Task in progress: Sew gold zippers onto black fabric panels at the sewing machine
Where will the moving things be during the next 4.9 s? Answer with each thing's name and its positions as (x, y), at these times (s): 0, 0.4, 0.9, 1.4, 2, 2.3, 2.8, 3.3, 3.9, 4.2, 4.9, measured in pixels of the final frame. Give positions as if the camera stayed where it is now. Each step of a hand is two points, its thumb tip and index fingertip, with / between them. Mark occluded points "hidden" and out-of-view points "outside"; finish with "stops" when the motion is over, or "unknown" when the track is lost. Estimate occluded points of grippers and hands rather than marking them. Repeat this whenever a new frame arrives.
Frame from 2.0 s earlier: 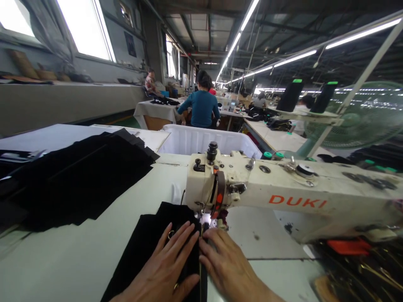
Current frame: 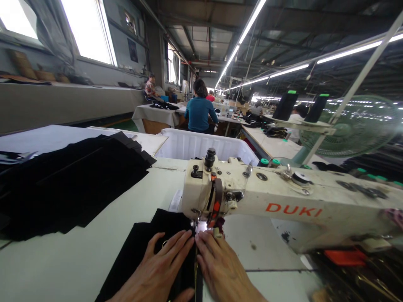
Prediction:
black fabric panel with leather tab and gold ring: (156, 252) (157, 247) (156, 245) (143, 295) (147, 301) (152, 281) (141, 294) (141, 299) outside (147, 285) (152, 274)
gold zipper with black tape: (196, 270) (198, 262) (199, 261) outside (236, 268) (232, 280) outside outside outside (196, 286) (198, 261)
left hand: (186, 283)/(197, 240) (186, 276)/(198, 234) (182, 274)/(199, 235) outside/(200, 297) outside outside outside outside outside outside unknown
right hand: (200, 256)/(195, 238) (207, 248)/(198, 230) (211, 249)/(197, 233) outside/(206, 264) (258, 274)/(250, 289) (251, 294)/(244, 298) outside outside outside (213, 276)/(190, 260) (210, 236)/(204, 232)

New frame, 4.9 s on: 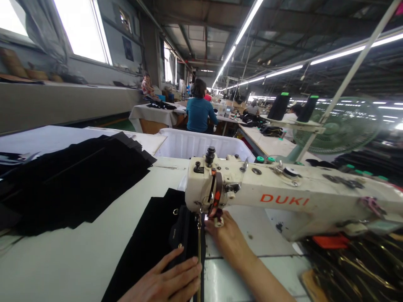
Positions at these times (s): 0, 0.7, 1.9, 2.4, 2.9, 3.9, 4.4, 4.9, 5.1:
black fabric panel with leather tab and gold ring: (160, 259) (163, 251) (159, 234) (164, 210) (165, 203) (143, 233) (191, 235) (240, 237) (241, 253)
gold zipper with black tape: (200, 250) (201, 273) (199, 250) (200, 231) (200, 224) (181, 211) (191, 226) (203, 244) (201, 265)
plain black fabric panel: hidden hidden hidden hidden hidden hidden (82, 175) (70, 184) (62, 277)
right hand: (211, 228)/(205, 225) (210, 220)/(210, 225) (210, 236)/(200, 222) (211, 251)/(198, 250) (211, 245)/(195, 237) unknown

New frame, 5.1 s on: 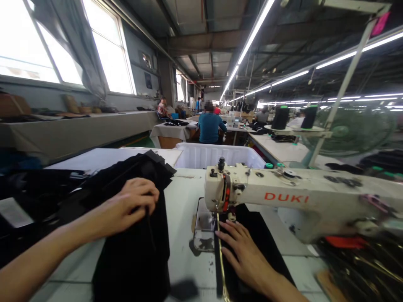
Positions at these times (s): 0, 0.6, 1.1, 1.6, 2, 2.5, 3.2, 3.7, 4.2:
black fabric panel with leather tab and gold ring: (255, 247) (253, 251) (251, 244) (250, 243) (250, 241) (249, 234) (256, 263) (258, 269) (257, 266)
gold zipper with black tape: (221, 256) (219, 256) (218, 248) (218, 245) (218, 244) (219, 242) (222, 267) (222, 262) (221, 260)
plain black fabric panel: (133, 247) (183, 252) (185, 243) (185, 239) (185, 238) (188, 235) (186, 259) (182, 265) (181, 265)
left hand: (145, 210)/(149, 218) (210, 260)/(217, 241) (209, 250)/(219, 235) (211, 260)/(220, 238) (212, 259)/(221, 235) (212, 250)/(221, 227) (217, 280)/(221, 243) outside/(219, 291) outside/(225, 301)
right hand: (225, 251)/(217, 237) (222, 257)/(215, 245) (226, 256)/(216, 243) (231, 258)/(218, 242) (228, 255)/(218, 241) (224, 243)/(217, 229) (225, 260)/(218, 239) outside/(218, 291) outside

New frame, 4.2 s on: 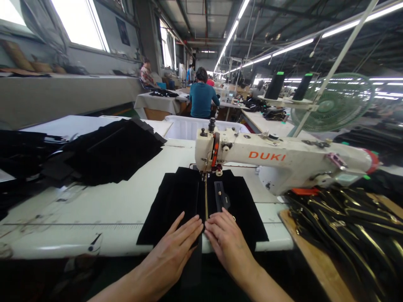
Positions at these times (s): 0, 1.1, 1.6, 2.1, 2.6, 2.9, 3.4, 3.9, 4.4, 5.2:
black fabric panel with leather tab and gold ring: (234, 206) (232, 194) (230, 188) (231, 183) (231, 184) (231, 182) (231, 180) (231, 181) (232, 182) (231, 178)
gold zipper with black tape: (207, 203) (205, 190) (204, 183) (204, 178) stops
plain black fabric panel: (173, 207) (173, 195) (175, 183) (178, 173) (180, 172) (180, 171) (181, 171) (180, 171) (179, 173) (178, 169)
left hand: (190, 243)/(208, 226) (189, 223)/(205, 215) (189, 211)/(207, 197) (193, 196)/(208, 185) (196, 192)/(207, 183) (195, 192)/(205, 185) (195, 192)/(206, 186) (197, 188)/(205, 183) (193, 190)/(203, 183) (193, 187)/(206, 181)
right hand: (207, 229)/(201, 230) (206, 209)/(203, 212) (206, 196)/(202, 199) (206, 188)/(201, 187) (210, 187)/(208, 180) (209, 186)/(208, 181) (209, 176)/(208, 178) (206, 185)/(205, 185) (206, 184)/(205, 185) (207, 182)/(204, 181)

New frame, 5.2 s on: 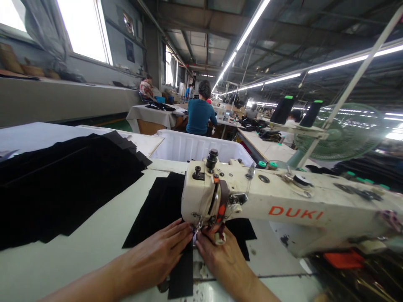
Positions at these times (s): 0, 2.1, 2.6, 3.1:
black fabric panel with leather tab and gold ring: (236, 232) hidden hidden outside
gold zipper with black tape: (196, 229) hidden hidden outside
plain black fabric panel: (159, 214) hidden hidden outside

